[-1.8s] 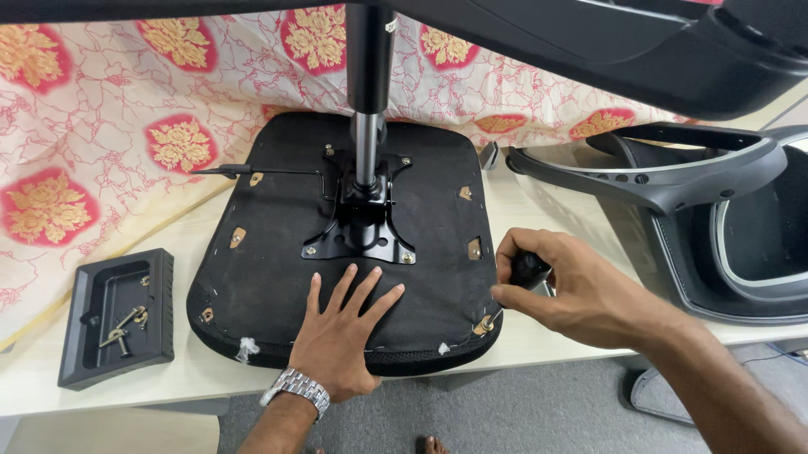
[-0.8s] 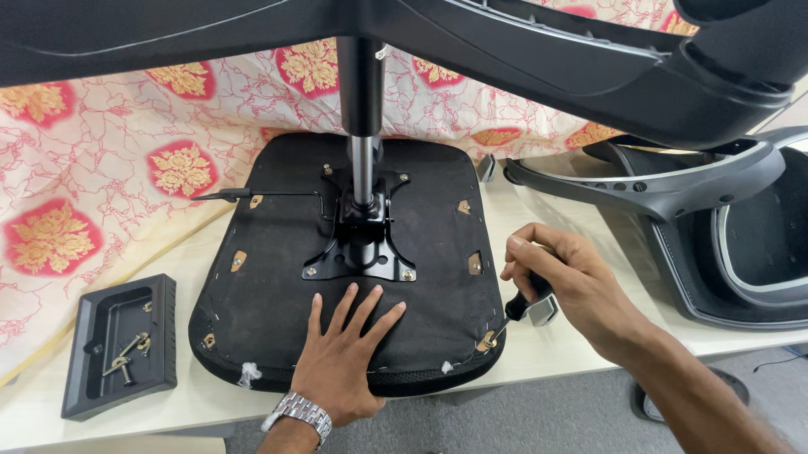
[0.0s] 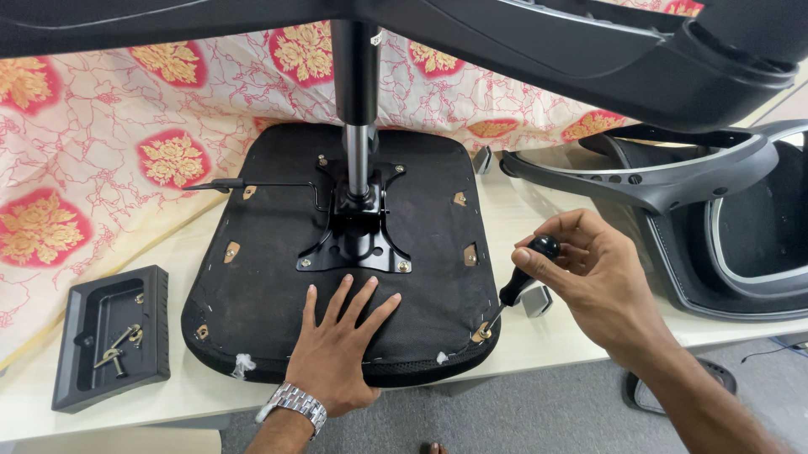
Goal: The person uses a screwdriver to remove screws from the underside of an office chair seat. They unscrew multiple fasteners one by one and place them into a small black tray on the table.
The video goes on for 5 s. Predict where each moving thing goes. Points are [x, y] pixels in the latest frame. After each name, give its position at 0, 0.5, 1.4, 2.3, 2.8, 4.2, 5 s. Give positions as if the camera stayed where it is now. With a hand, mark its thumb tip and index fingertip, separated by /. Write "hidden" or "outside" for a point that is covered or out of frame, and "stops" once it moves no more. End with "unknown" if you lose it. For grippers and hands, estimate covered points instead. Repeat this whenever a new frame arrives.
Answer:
right hand: [524, 259]/[536, 241] [531, 242]/[509, 238] [535, 228]/[515, 246] [537, 234]/[516, 265] [541, 218]/[519, 249] [522, 230]/[512, 263] [508, 229]/[500, 268]

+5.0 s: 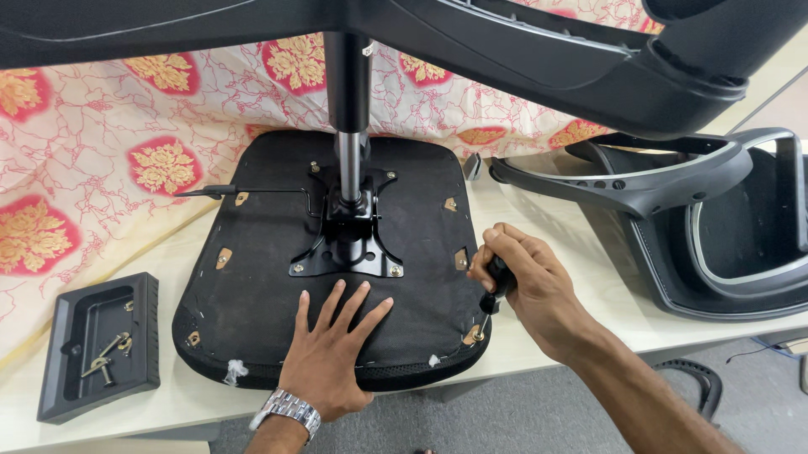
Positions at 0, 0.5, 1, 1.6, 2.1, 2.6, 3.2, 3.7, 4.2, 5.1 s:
black-handled screwdriver: [495, 288] [499, 285] [513, 294] [508, 274] [507, 295] [506, 278] [504, 269] [536, 284] [553, 283] [526, 287]
right hand: [494, 229]/[488, 267] [510, 230]/[493, 261] [506, 234]/[526, 280] [519, 247]/[516, 221] [494, 248]/[478, 265] [503, 227]/[470, 220] [513, 333]/[510, 313] [458, 369]/[465, 346] [472, 364]/[471, 356] [513, 324]/[512, 274]

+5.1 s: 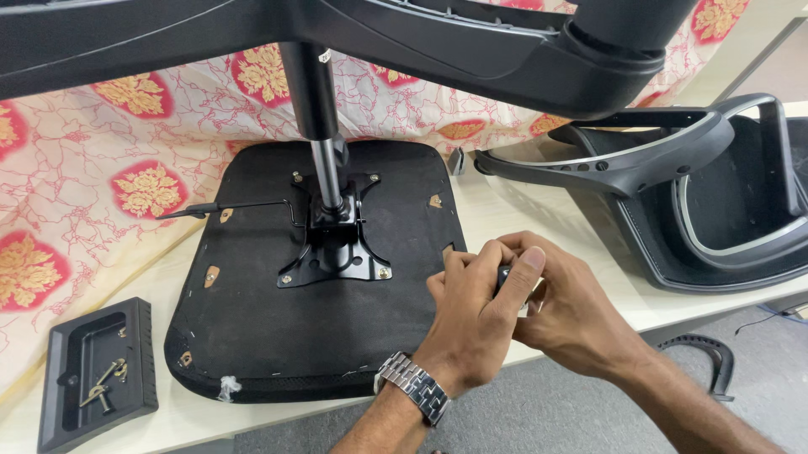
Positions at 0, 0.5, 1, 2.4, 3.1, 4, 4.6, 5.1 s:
black-handled screwdriver: [504, 280] [507, 283] [486, 276] [495, 283] [485, 286] [502, 280] [490, 284] [494, 269]
left hand: [534, 261]/[528, 299] [455, 292]/[430, 288] [391, 385]/[353, 300] [386, 377]/[357, 304] stops
right hand: [496, 317]/[493, 267] [502, 293]/[506, 277] [484, 266]/[496, 263] [513, 294]/[474, 289] [466, 280]/[446, 262] [495, 298]/[495, 259] [492, 303]/[481, 289] [476, 259]/[499, 246]

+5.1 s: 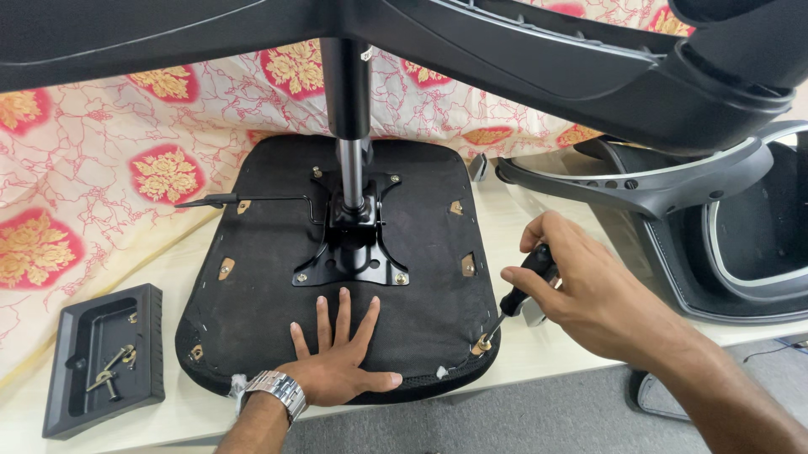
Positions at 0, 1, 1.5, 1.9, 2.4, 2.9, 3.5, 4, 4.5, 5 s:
black-handled screwdriver: [524, 284] [524, 306] [528, 286] [531, 308] [537, 306] [532, 301] [531, 292] [520, 306] [528, 294] [534, 291]
right hand: [507, 272]/[529, 260] [517, 281]/[520, 264] [528, 282]/[519, 268] [515, 246]/[506, 267] [522, 304]/[507, 256] [505, 296]/[503, 290] [519, 293]/[534, 264] [505, 293]/[489, 307] [532, 261]/[539, 264] [527, 297]/[535, 293]

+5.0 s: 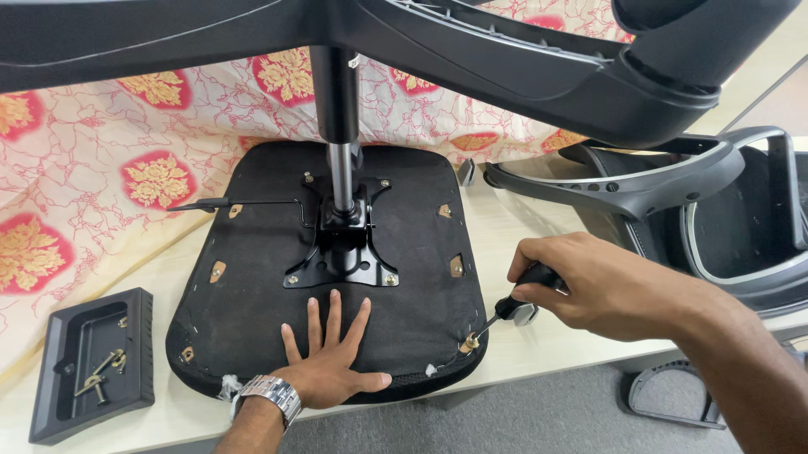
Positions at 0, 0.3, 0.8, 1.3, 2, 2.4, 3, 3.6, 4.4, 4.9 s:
black-handled screwdriver: [520, 293] [523, 294] [515, 298] [518, 290] [513, 291] [510, 281] [500, 277] [499, 281] [509, 280] [492, 275]
right hand: [513, 298]/[522, 294] [514, 293]/[512, 290] [504, 314]/[502, 307] [501, 286]/[512, 267] [505, 250]/[517, 267] [503, 256]/[525, 240] [533, 236]/[492, 238] [516, 234]/[489, 257] [527, 218]/[502, 253] [514, 226]/[482, 251]

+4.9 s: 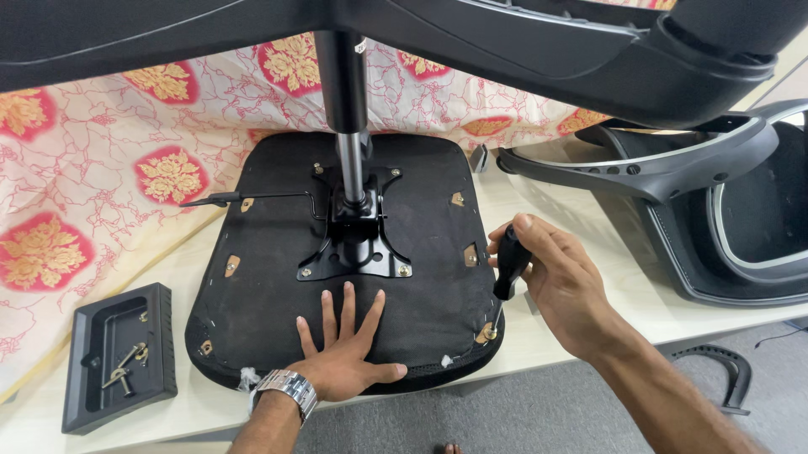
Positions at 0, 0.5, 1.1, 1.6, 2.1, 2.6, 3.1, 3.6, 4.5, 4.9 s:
black-handled screwdriver: [508, 269] [515, 268] [514, 279] [507, 278] [517, 271] [523, 273] [511, 272] [520, 274] [517, 268] [528, 281]
right hand: [530, 219]/[496, 244] [541, 206]/[504, 248] [510, 238]/[502, 259] [515, 229]/[492, 260] [542, 206]/[510, 242] [557, 206]/[521, 244] [521, 232]/[506, 237] [545, 208]/[512, 243] [546, 205]/[515, 246] [564, 227]/[535, 250]

